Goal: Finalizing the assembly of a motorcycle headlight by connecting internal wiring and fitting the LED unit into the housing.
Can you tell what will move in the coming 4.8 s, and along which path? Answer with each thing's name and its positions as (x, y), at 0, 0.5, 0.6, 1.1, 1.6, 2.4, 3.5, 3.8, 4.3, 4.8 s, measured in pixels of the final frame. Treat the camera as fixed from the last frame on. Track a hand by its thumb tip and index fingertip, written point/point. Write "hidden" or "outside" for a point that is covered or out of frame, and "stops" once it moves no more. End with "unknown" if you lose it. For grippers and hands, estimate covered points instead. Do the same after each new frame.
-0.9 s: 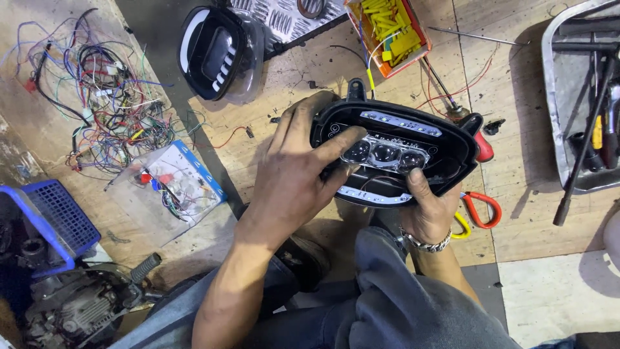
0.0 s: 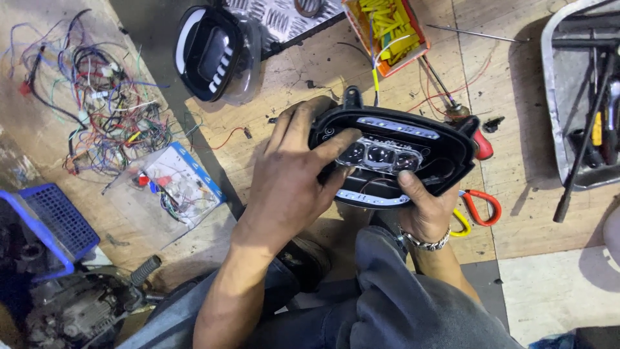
black headlight housing with LED unit: (389, 155) (385, 157) (385, 156) (382, 141) (380, 144) (386, 131) (365, 126) (370, 123) (370, 119) (363, 123)
left hand: (350, 170)/(357, 130) (350, 165)/(357, 127) (351, 165)/(357, 126) (360, 149)/(335, 112) (359, 154)/(333, 114) (364, 155)/(325, 102) (345, 141)/(311, 111) (343, 142)/(309, 94) (344, 144)/(306, 85) (335, 130)/(307, 98)
right hand: (401, 172)/(428, 142) (396, 170)/(422, 138) (397, 168)/(423, 137) (397, 140)/(415, 122) (393, 151)/(416, 124) (402, 147)/(458, 105) (391, 128)/(415, 104) (388, 138)/(439, 97) (388, 143)/(448, 97) (392, 133)/(431, 87)

